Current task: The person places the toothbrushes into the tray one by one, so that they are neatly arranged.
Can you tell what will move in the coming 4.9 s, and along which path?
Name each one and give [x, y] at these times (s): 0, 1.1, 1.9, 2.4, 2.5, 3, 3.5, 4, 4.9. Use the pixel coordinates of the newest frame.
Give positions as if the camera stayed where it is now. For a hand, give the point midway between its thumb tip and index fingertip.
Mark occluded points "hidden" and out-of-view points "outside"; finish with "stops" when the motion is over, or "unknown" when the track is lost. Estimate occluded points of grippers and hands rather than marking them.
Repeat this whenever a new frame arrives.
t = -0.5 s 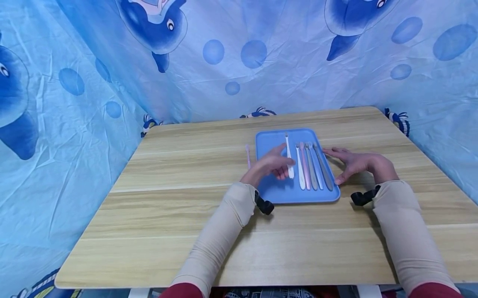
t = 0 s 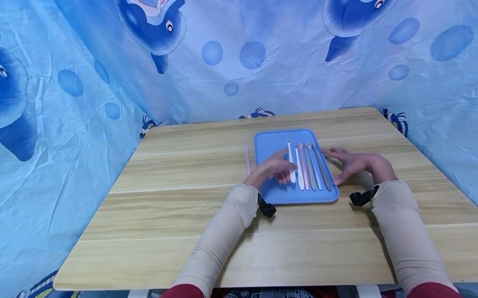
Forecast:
left hand: [290, 158] [292, 163] [285, 156] [276, 145] [273, 145] [258, 148] [247, 152] [243, 159] [243, 162]

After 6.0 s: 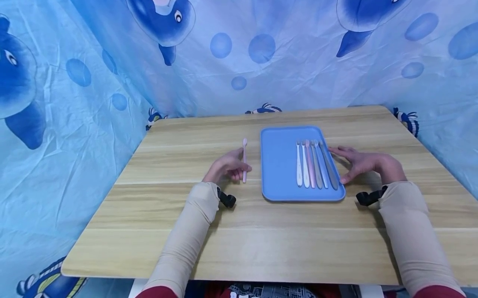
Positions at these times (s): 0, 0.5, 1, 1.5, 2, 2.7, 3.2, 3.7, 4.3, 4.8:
light pink toothbrush: [245, 161] [245, 160] [245, 159] [245, 154] [242, 151] [244, 147] [251, 152] [244, 157] [244, 156] [246, 150]
left hand: [242, 158] [242, 158] [243, 158] [243, 152] [241, 148] [242, 145] [248, 146] [244, 161] [245, 161] [243, 148]

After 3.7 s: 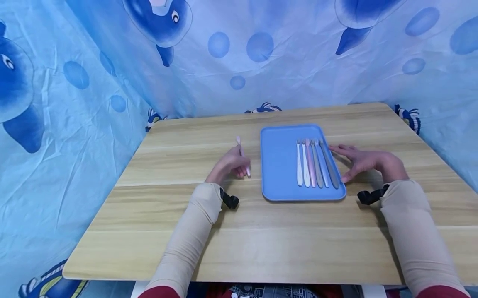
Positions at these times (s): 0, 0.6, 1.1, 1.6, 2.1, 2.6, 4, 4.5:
light pink toothbrush: [243, 156] [244, 156] [245, 149] [250, 144] [257, 146] [261, 146] [288, 161] hidden
left hand: [244, 161] [245, 161] [243, 148] [247, 143] [253, 145] [259, 146] [287, 160] unknown

